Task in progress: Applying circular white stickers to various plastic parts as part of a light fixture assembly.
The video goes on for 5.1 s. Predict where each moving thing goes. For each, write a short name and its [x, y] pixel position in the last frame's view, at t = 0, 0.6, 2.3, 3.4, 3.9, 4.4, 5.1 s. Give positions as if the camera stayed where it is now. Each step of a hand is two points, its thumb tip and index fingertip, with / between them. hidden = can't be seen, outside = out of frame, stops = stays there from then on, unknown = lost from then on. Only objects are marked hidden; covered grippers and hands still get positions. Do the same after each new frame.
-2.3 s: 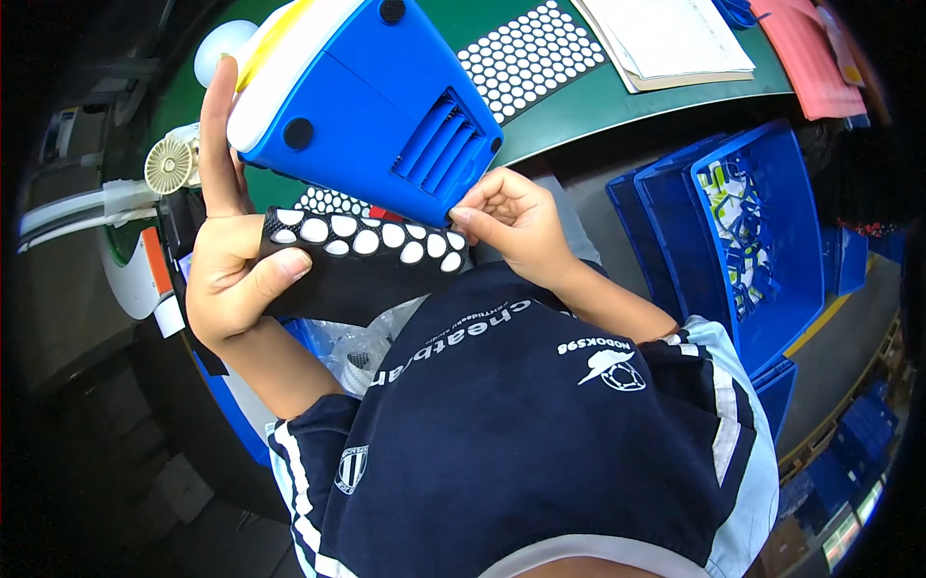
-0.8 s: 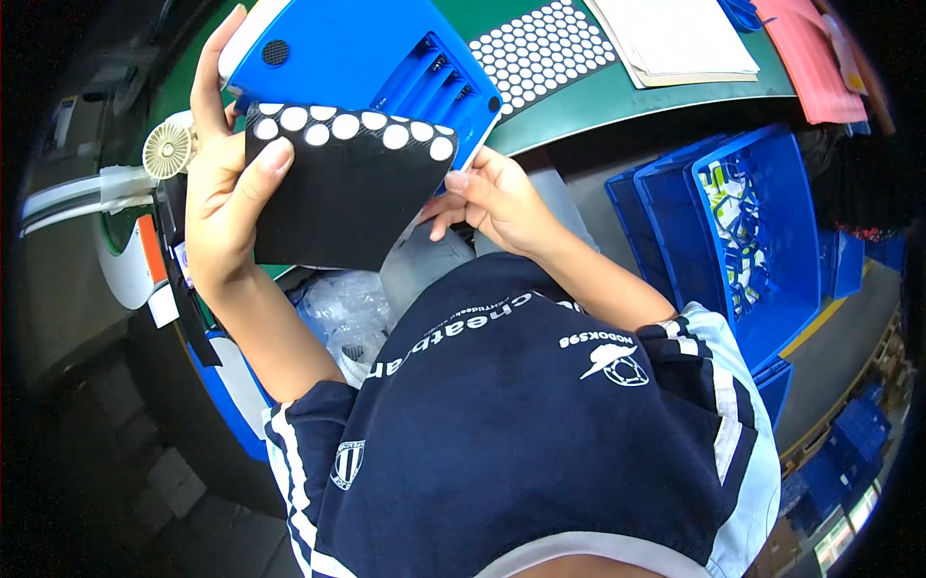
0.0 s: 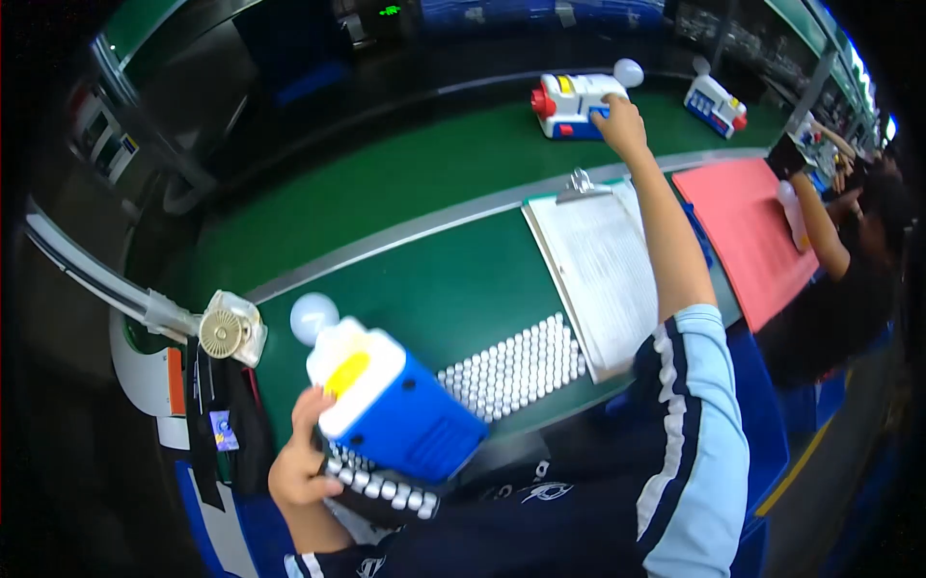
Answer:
blue and white toy projector: [388, 402] [367, 382] [406, 461] [345, 511] [312, 333] [345, 160] [320, 261]
blue and white toy projector: [579, 107] [595, 104] [460, 382] [460, 382] [460, 382] [460, 382] [457, 304]
black sheet of round adhesive pads: [379, 494] [366, 480] [349, 434] [333, 474] [282, 415] [338, 473] [375, 532]
left hand: [338, 490]/[342, 466] [330, 484]/[332, 472] [249, 381]/[252, 364] [222, 400]/[225, 394] [218, 395]/[229, 375] [304, 459]/[306, 430] [348, 522]/[343, 486]
right hand: [589, 115]/[602, 101] [569, 87]/[585, 85] [447, 391]/[400, 410] [427, 434]/[377, 457] [377, 308]/[372, 296] [354, 195]/[412, 154] [482, 306]/[537, 256]

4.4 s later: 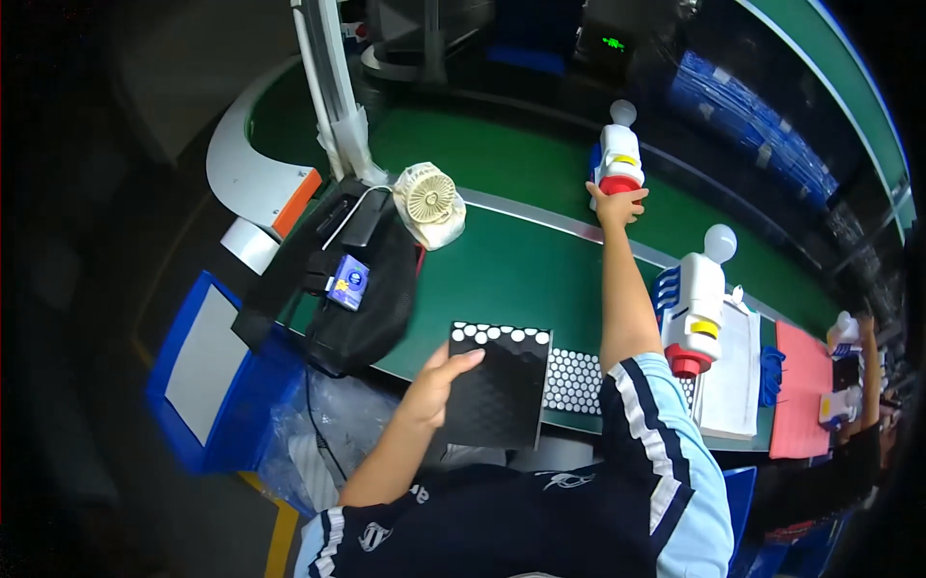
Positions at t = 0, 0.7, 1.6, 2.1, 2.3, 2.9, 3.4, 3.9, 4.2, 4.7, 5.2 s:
blue and white toy projector: [618, 159] [770, 260] stops
blue and white toy projector: [692, 311] [682, 303] [643, 373] [641, 338] [636, 332] [643, 323] [648, 329] [652, 329] [651, 326] [645, 342] [624, 322]
black sheet of round adhesive pads: [496, 386] [544, 451] [643, 462] [629, 432] [621, 410] [620, 397] [627, 401] [630, 402] [627, 401] [617, 409] [522, 425]
left hand: [476, 355]/[486, 331] [529, 432]/[544, 395] [610, 463]/[632, 455] [600, 434]/[614, 420] [603, 410]/[609, 398] [621, 394]/[624, 372] [632, 388]/[632, 370] [638, 388]/[634, 371] [635, 389]/[631, 370] [612, 392]/[622, 379] [514, 399]/[528, 378]
right hand: [591, 184]/[648, 189] [659, 325]/[720, 314] [618, 323]/[660, 247] [623, 285]/[674, 220] [613, 288]/[667, 226] [669, 338]/[700, 282] [634, 402]/[669, 371] [651, 395]/[664, 380] [652, 391]/[666, 383] [615, 309]/[679, 232] [661, 286]/[699, 242]

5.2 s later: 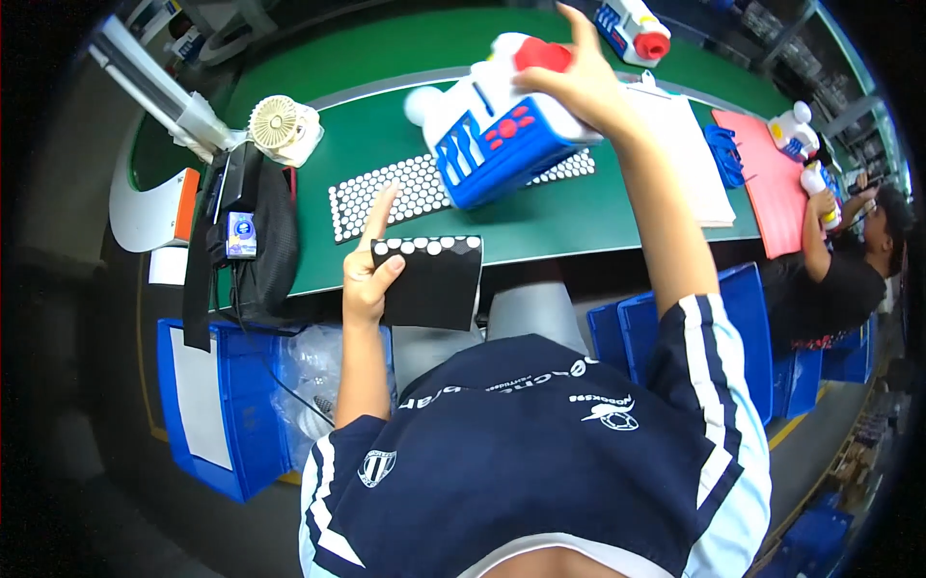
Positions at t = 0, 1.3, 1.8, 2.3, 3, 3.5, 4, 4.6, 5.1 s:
blue and white toy projector: [503, 130] [445, 79] [479, 22] [495, 27] [484, 34] stops
black sheet of round adhesive pads: [431, 282] [446, 156] [459, 89] [469, 86] [462, 89] [461, 89] [459, 89] [457, 90] [467, 89]
small round black pad: hidden hidden [541, 76] [533, 55] [527, 43] [525, 43] [523, 40] [523, 40] [522, 33]
left hand: [405, 255]/[417, 229] [428, 114]/[440, 78] [432, 37]/[455, 26] [447, 43]/[470, 32] [432, 55]/[465, 50] [430, 57]/[462, 56] [430, 58]/[460, 47] [435, 63]/[462, 55] [450, 58]/[467, 55]
right hand: [525, 76]/[558, 23] [497, 129]/[519, 96] [544, 79]/[548, 72] [541, 54]/[536, 51] [533, 43]/[531, 41] [536, 44]/[533, 41] [533, 40]/[530, 38] [529, 38]/[538, 34] [510, 76]/[526, 49]

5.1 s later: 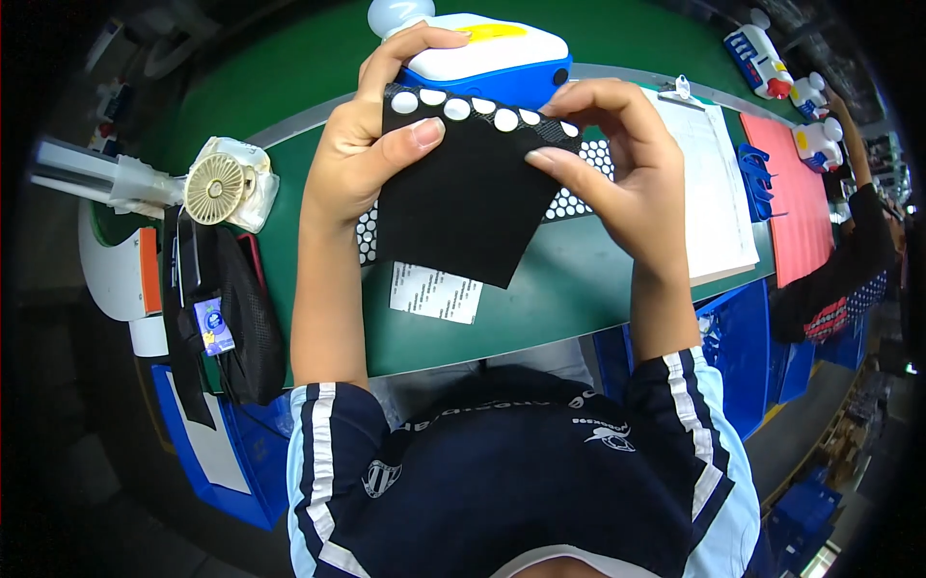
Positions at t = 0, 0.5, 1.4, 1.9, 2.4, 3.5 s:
blue and white toy projector: [489, 64] [491, 65] [497, 87] [503, 95] [497, 82] [483, 75]
small round black pad: [560, 77] [561, 74] hidden hidden hidden [546, 64]
left hand: [433, 132]/[460, 110] [443, 130]/[462, 118] [447, 113]/[428, 23] [386, 137]/[447, 20] [451, 116]/[434, 32] [423, 129]/[443, 129]
right hand: [536, 157]/[564, 105] [557, 141]/[575, 123] [545, 206]/[543, 202] [544, 206]/[543, 199] [554, 198]/[566, 185] [587, 120]/[597, 105]

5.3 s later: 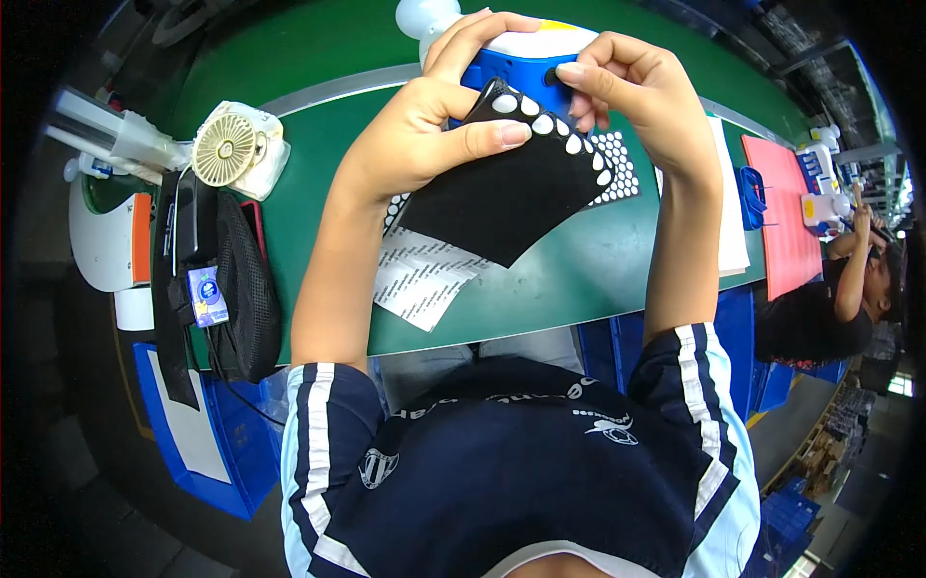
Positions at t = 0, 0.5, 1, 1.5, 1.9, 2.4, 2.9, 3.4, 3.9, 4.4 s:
blue and white toy projector: [521, 61] [523, 64] [559, 73] [574, 84] [581, 86] [557, 89] [530, 172] [528, 186] [535, 191] [537, 188]
black sheet of round adhesive pads: [503, 181] [511, 183] [528, 191] [543, 193] [547, 196] [475, 170] [376, 175] [351, 190] [367, 194] [365, 193]
small round black pad: [553, 75] [550, 83] [569, 104] [582, 119] [585, 122] [514, 67] hidden hidden hidden hidden
small round black pad: hidden hidden hidden hidden hidden [541, 223] [504, 227] stops
left hand: [526, 149]/[508, 133] [534, 159]/[517, 134] [552, 159]/[540, 139] [558, 178]/[543, 153] [557, 170]/[546, 151] [432, 69]/[470, 50] [336, 63]/[339, 24] [340, 58]/[332, 16] [350, 53]/[382, 16] [338, 52]/[371, 19]
right hand: [559, 76]/[574, 84] [551, 89]/[587, 91] [567, 160]/[593, 116] [581, 162]/[616, 134] [599, 166]/[623, 155] [554, 227]/[556, 218] [517, 232]/[515, 225] stops

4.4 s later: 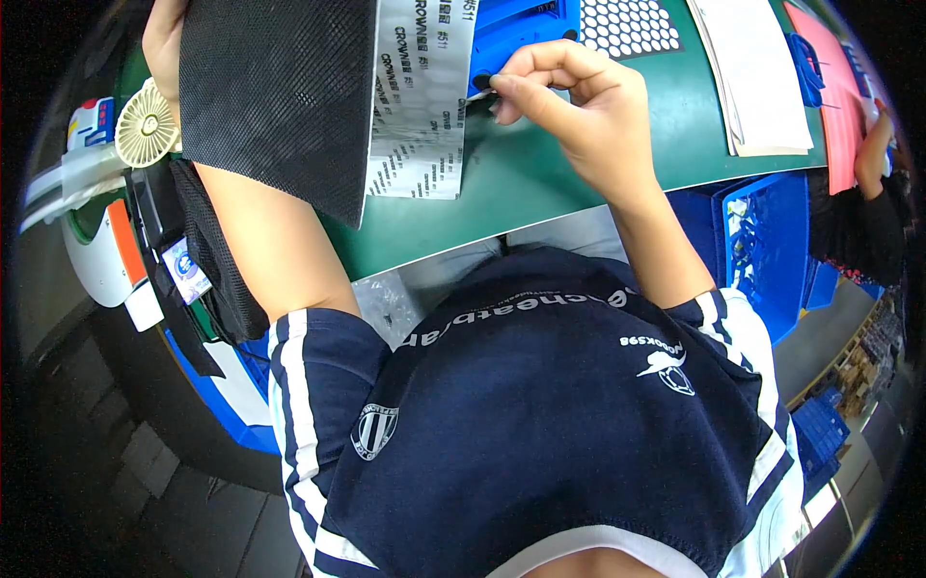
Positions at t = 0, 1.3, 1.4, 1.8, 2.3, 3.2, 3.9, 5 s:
blue and white toy projector: [524, 26] [518, 19] [520, 17] outside hidden hidden hidden hidden
black sheet of round adhesive pads: [279, 98] [286, 89] [291, 84] [358, 34] [307, 40] outside [495, 232] [240, 136]
right hand: [500, 87]/[496, 79] [491, 82]/[495, 74] [492, 79]/[506, 73] [492, 94]/[537, 84] [524, 92]/[564, 75] unknown

